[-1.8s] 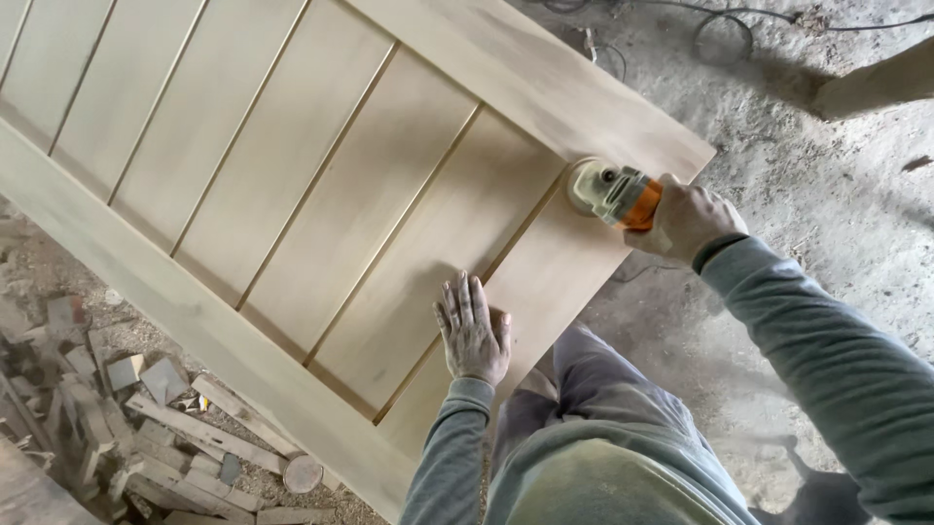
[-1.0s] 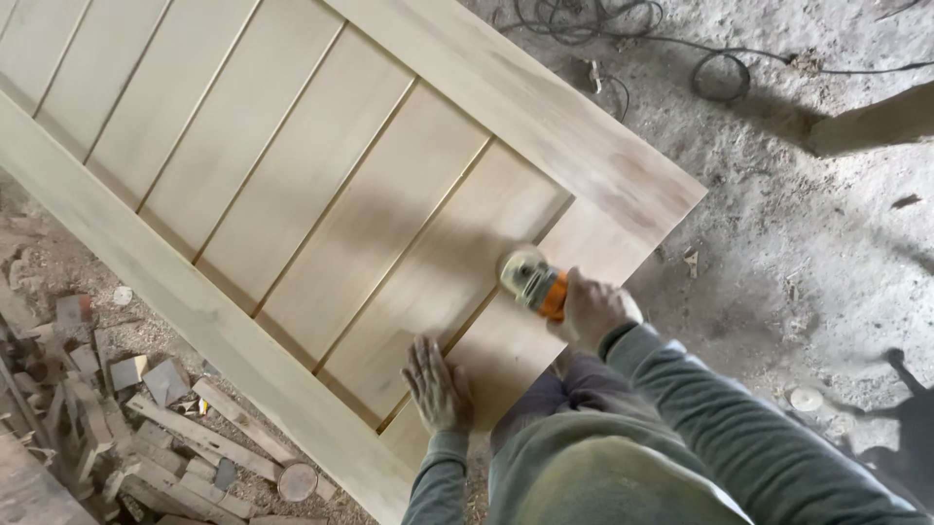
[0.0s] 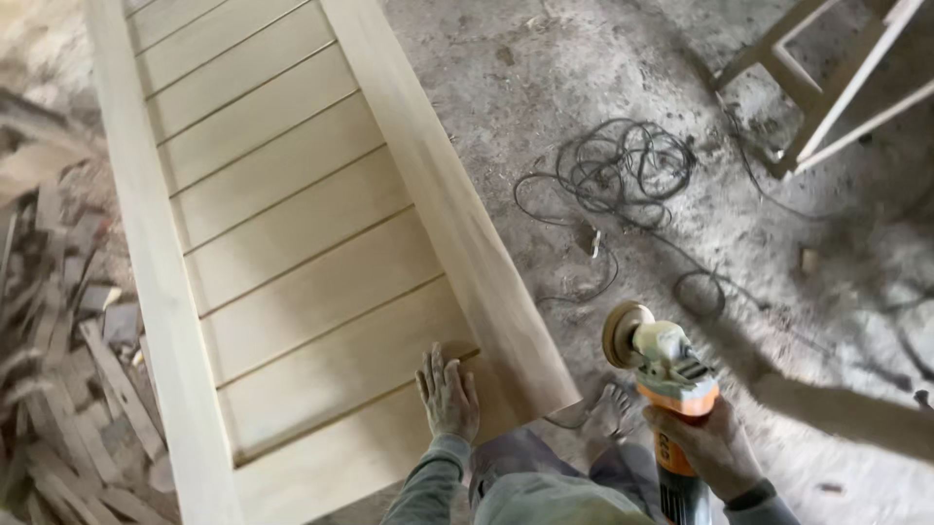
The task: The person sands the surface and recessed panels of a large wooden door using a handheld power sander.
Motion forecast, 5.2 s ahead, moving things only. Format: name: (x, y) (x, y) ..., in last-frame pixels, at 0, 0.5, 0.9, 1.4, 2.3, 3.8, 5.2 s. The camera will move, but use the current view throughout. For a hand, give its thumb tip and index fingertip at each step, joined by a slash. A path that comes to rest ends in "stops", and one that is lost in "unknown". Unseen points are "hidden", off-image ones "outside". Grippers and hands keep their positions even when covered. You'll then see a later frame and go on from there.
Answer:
orange and grey corded power sander: (677, 397) (701, 255) (602, 206) (524, 284) (443, 141) (541, 317) (504, 273)
left hand: (467, 378)/(455, 366) (491, 348)/(481, 352) (471, 358)/(435, 363) (472, 394)/(442, 433) (472, 439)/(435, 430) (461, 432)/(447, 427) (471, 462)/(437, 424)
right hand: (653, 423)/(658, 399) (688, 277)/(688, 259) (599, 237)/(593, 212) (547, 293)/(519, 273) (454, 159)/(452, 147) (563, 327)/(534, 307) (518, 292)/(503, 274)

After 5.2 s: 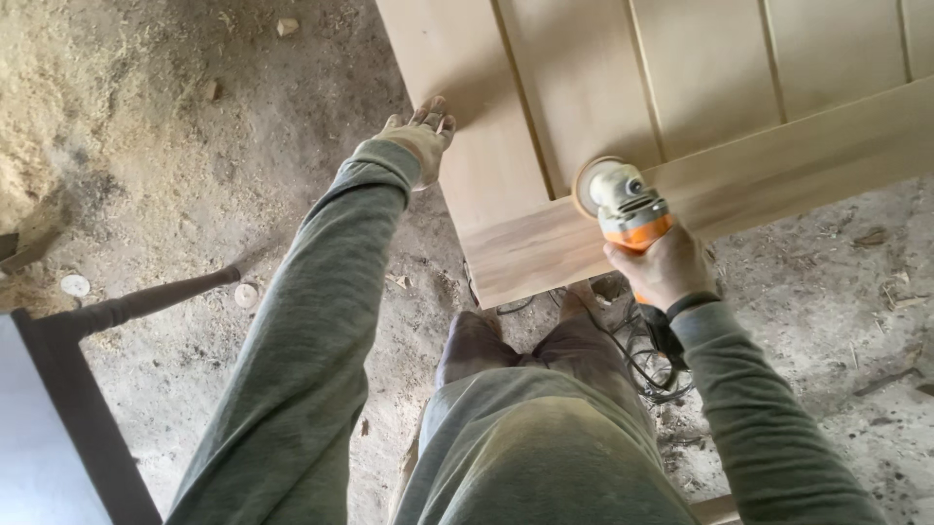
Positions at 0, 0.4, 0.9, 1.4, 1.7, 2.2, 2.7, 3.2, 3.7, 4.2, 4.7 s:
orange and grey corded power sander: (638, 232) (540, 280) (602, 292) (726, 260) (757, 243) (541, 295) (580, 315) (716, 281) (883, 233) outside (784, 250)
left hand: (408, 159)/(452, 114) (416, 154)/(454, 114) (407, 156)/(453, 112) (410, 155)/(452, 113) (409, 153)/(449, 114) (409, 157)/(451, 112) (411, 157)/(451, 113) (493, 185)/(457, 124) (538, 236)/(498, 189) (543, 235)/(505, 187) (527, 231)/(513, 185)
right hand: (610, 247)/(635, 230) (523, 303)/(554, 272) (588, 317)/(614, 285) (700, 278)/(726, 255) (722, 253)/(743, 250) (528, 320)/(562, 290) (568, 343)/(588, 300) (689, 303)/(721, 272) (856, 250)/(882, 240) outside (756, 266)/(789, 250)

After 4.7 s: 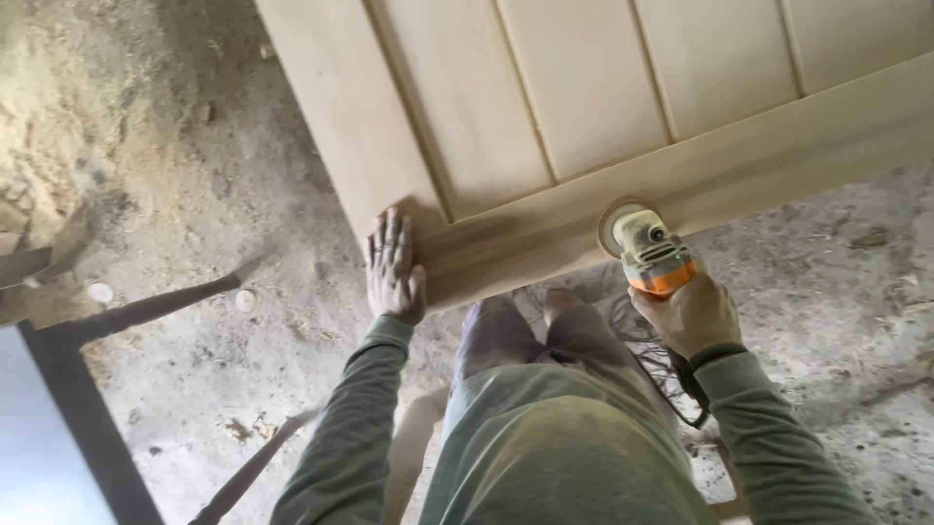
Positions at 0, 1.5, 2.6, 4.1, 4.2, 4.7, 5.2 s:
orange and grey corded power sander: (661, 276) (745, 249) outside (825, 202) (868, 193) outside outside
left hand: (416, 258)/(402, 215) (538, 251)/(504, 206) (627, 205)/(588, 155) (596, 202)/(549, 168) (622, 195)/(575, 156) (715, 167)/(684, 113) (714, 167)/(687, 111)
right hand: (633, 292)/(669, 275) (729, 282)/(763, 246) outside (815, 231)/(854, 197) (847, 223)/(888, 185) outside outside

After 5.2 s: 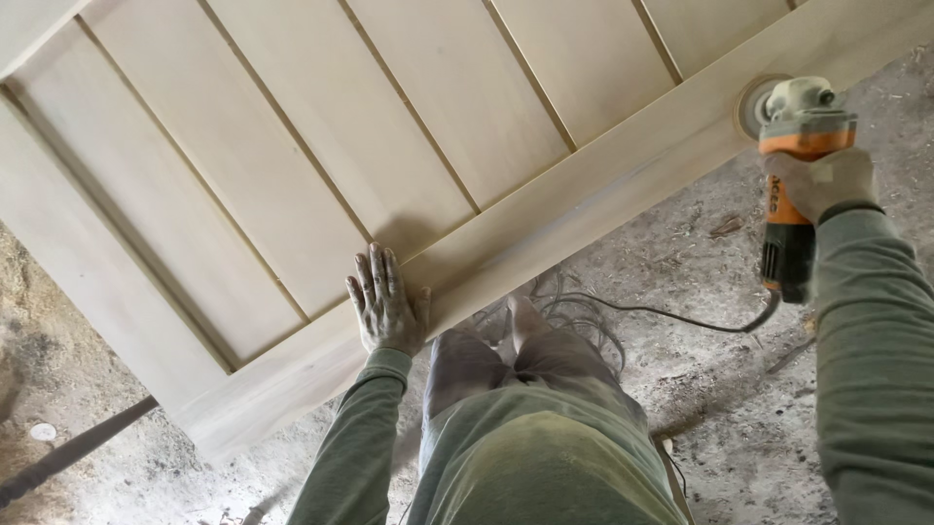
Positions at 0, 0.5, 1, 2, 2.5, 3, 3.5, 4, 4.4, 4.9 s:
orange and grey corded power sander: (806, 143) (682, 219) (552, 296) (439, 308) (546, 250) (660, 195) (660, 161) (514, 251) (428, 304) (347, 369)
left hand: (426, 287)/(386, 249) (427, 287)/(387, 249) (393, 315)/(357, 282) (302, 357)/(251, 350) (367, 318)/(320, 291) (374, 311)/(326, 282) (376, 314)/(330, 284) (366, 320)/(326, 290) (271, 380)/(226, 367) (255, 387)/(209, 374)
right hand: (772, 167)/(802, 160) (655, 240)/(675, 231) (535, 316)/(560, 292) (441, 339)/(452, 295) (530, 284)/(550, 243) (637, 220)/(664, 203) (630, 184)/(653, 174) (490, 274)/(518, 258) (415, 328)/(440, 304) (358, 395)/(371, 359)

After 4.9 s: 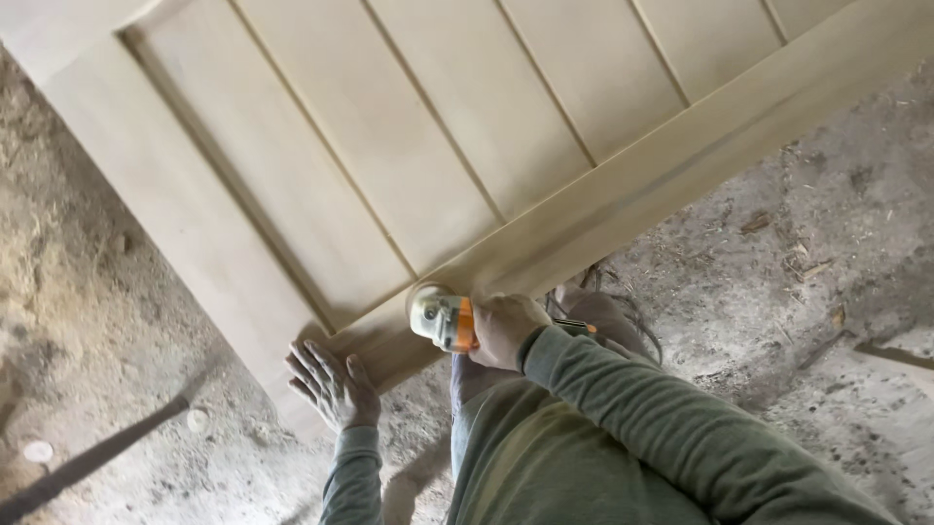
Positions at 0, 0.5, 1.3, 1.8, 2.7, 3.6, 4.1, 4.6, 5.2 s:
orange and grey corded power sander: (461, 324) (663, 217) (922, 52) outside (870, 54) (830, 119) outside outside outside
left hand: (352, 353)/(304, 340) (508, 266)/(469, 234) (611, 159)/(565, 139) (619, 155)/(571, 137) (621, 158)/(573, 134) (613, 158)/(569, 138) (751, 77)/(708, 52) (767, 69)/(725, 37) (767, 67)/(724, 36)
right hand: (473, 350)/(485, 314) (657, 246)/(679, 208) (911, 81)/(931, 51) outside (850, 77)/(863, 63) (828, 147)/(850, 109) outside outside outside

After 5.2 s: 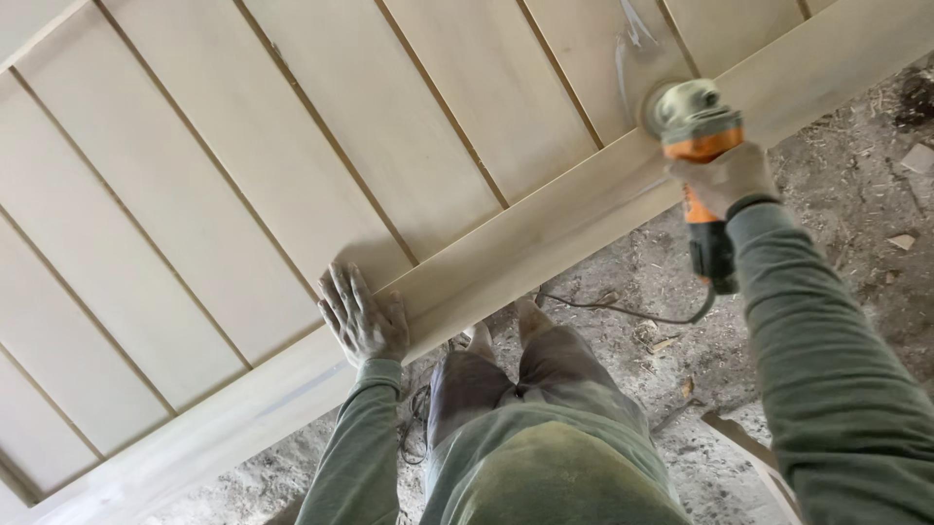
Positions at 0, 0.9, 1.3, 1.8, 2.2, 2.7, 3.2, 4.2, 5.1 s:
orange and grey corded power sander: (703, 147) (726, 176) (797, 128) (592, 235) (454, 313) (488, 338) (665, 248) (574, 303) (361, 400)
left hand: (394, 290)/(348, 264) (394, 290)/(349, 263) (394, 289)/(347, 261) (387, 290)/(346, 263) (306, 350)/(266, 330) (288, 363)/(244, 348) (371, 318)/(336, 289) (345, 340)/(308, 310) (207, 429)/(161, 417)
right hand: (674, 170)/(703, 163) (704, 208)/(728, 184) (761, 152)/(791, 148) (572, 262)/(595, 239) (442, 342)/(466, 304) (481, 361)/(502, 334) (648, 275)/(671, 257) (554, 327)/(578, 309) (365, 428)/(378, 384)

